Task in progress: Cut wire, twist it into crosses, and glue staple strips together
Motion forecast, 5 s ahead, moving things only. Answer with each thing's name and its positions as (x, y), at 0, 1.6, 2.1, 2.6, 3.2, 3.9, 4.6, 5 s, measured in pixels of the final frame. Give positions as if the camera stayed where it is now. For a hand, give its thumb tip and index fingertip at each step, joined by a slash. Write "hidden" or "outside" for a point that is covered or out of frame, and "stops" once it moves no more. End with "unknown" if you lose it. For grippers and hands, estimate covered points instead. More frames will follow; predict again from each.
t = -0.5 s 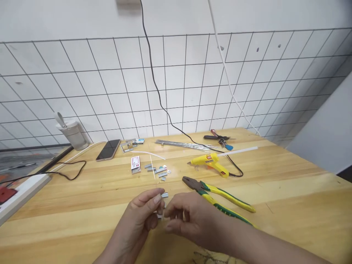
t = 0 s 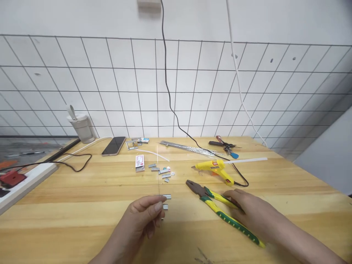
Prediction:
yellow and green pliers: (215, 203) hidden hidden (189, 220) (190, 217) (187, 221) (203, 203) (208, 203)
thin metal wire: (159, 180) (165, 180) (166, 197) (167, 206) (168, 209) (167, 208) (186, 185) (185, 190)
left hand: (163, 203)/(164, 200) (162, 209)/(165, 211) (165, 214)/(166, 220) (167, 215)/(169, 220) (166, 215)/(170, 218) (167, 217)/(171, 219) (178, 213)/(179, 221) (180, 204)/(182, 211)

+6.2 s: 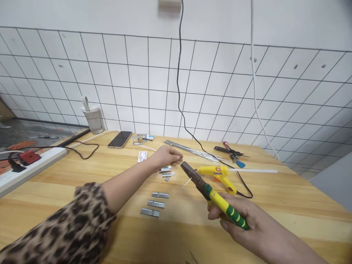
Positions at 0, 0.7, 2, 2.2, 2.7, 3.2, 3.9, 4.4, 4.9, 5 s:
yellow and green pliers: (211, 194) (177, 208) (180, 215) (180, 216) (182, 213) (179, 215) (178, 213) (177, 211) (177, 215) (177, 211)
thin metal wire: (195, 175) (163, 188) (164, 192) (163, 195) (165, 191) (166, 189) (167, 187) (172, 177) (173, 176) (177, 170)
left hand: (183, 158)/(183, 160) (154, 203)/(158, 205) (158, 211)/(160, 212) (158, 211)/(161, 213) (155, 210)/(159, 211) (158, 208)/(160, 212) (158, 208)/(162, 214) (161, 211)/(163, 219) (157, 212)/(159, 223) (158, 212)/(161, 224)
right hand: (227, 225)/(212, 221) (199, 234)/(187, 234) (194, 245)/(174, 228) (191, 240)/(176, 224) (194, 236)/(183, 231) (191, 240)/(174, 223) (191, 236)/(174, 226) (190, 230)/(176, 221) (191, 235)/(179, 233) (192, 230)/(179, 227)

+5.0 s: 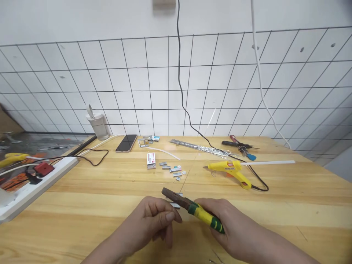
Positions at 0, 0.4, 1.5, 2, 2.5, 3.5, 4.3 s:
yellow and green pliers: (195, 210) (193, 212) (209, 188) (197, 248) (198, 253) hidden (200, 209)
thin metal wire: (190, 169) (186, 172) (177, 210) (175, 210) (174, 210) (173, 202) (174, 207)
left hand: (177, 213)/(180, 224) (176, 214)/(179, 227) (180, 218)/(182, 230) (170, 209)/(175, 219) (173, 227)/(179, 223) (174, 229)/(174, 229) (184, 220)/(180, 221)
right hand: (212, 228)/(198, 226) (212, 230)/(200, 228) (216, 220)/(213, 218) outside/(201, 257) outside unknown

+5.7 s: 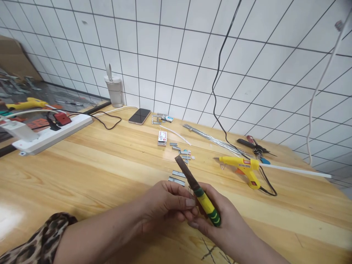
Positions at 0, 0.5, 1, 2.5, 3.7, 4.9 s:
yellow and green pliers: (199, 194) (203, 188) (218, 198) (208, 206) (202, 198) (196, 191)
thin metal wire: (185, 186) (186, 182) (184, 173) (189, 189) (192, 175) (203, 154)
left hand: (199, 202)/(197, 209) (195, 190)/(192, 197) (186, 186)/(187, 188) (189, 202)/(192, 204) (189, 194)/(187, 198) (189, 186)/(183, 195)
right hand: (192, 218)/(188, 193) (201, 212)/(196, 197) (232, 219)/(215, 204) (223, 230)/(208, 221) (212, 217)/(204, 214) (210, 209)/(194, 194)

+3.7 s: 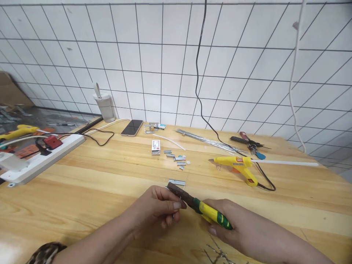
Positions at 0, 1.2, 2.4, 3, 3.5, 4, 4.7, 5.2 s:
yellow and green pliers: (199, 206) (193, 200) (195, 198) (197, 203) (199, 221) (196, 235) (200, 228) (203, 196)
thin metal wire: (185, 183) (194, 160) (189, 169) (184, 180) (184, 179) (177, 193) (169, 178) (180, 187)
left hand: (183, 205)/(183, 209) (181, 197)/(178, 206) (183, 199)/(181, 208) (183, 205)/(181, 211) (173, 187)/(174, 194) (178, 196)/(180, 207) (173, 183)/(173, 183) (188, 196)/(187, 201)
right hand: (211, 226)/(203, 224) (209, 217)/(191, 203) (209, 213)/(190, 203) (208, 214)/(204, 217) (210, 230)/(187, 215) (205, 251)/(187, 231) (205, 244)/(190, 214) (193, 229)/(190, 194)

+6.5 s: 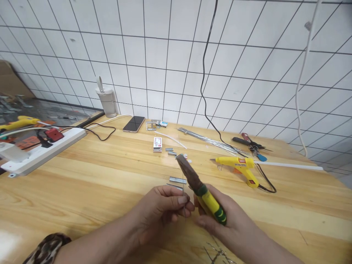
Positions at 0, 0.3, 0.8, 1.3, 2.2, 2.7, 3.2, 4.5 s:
yellow and green pliers: (203, 192) (219, 195) (209, 206) (207, 209) (206, 209) (205, 209) (202, 207) (194, 195)
thin metal wire: (183, 183) (177, 179) (183, 197) (186, 197) (185, 198) (185, 198) (185, 197) (194, 162)
left hand: (190, 198)/(188, 203) (181, 191)/(181, 195) (187, 206)/(187, 206) (187, 208)/(189, 208) (187, 209)/(189, 210) (186, 209)/(188, 210) (186, 207)/(185, 207) (187, 195)/(181, 199)
right hand: (196, 217)/(193, 201) (227, 213)/(217, 207) (225, 230)/(206, 210) (224, 235)/(206, 219) (222, 234)/(210, 225) (220, 232)/(204, 217) (217, 229)/(208, 226) (208, 210)/(201, 207)

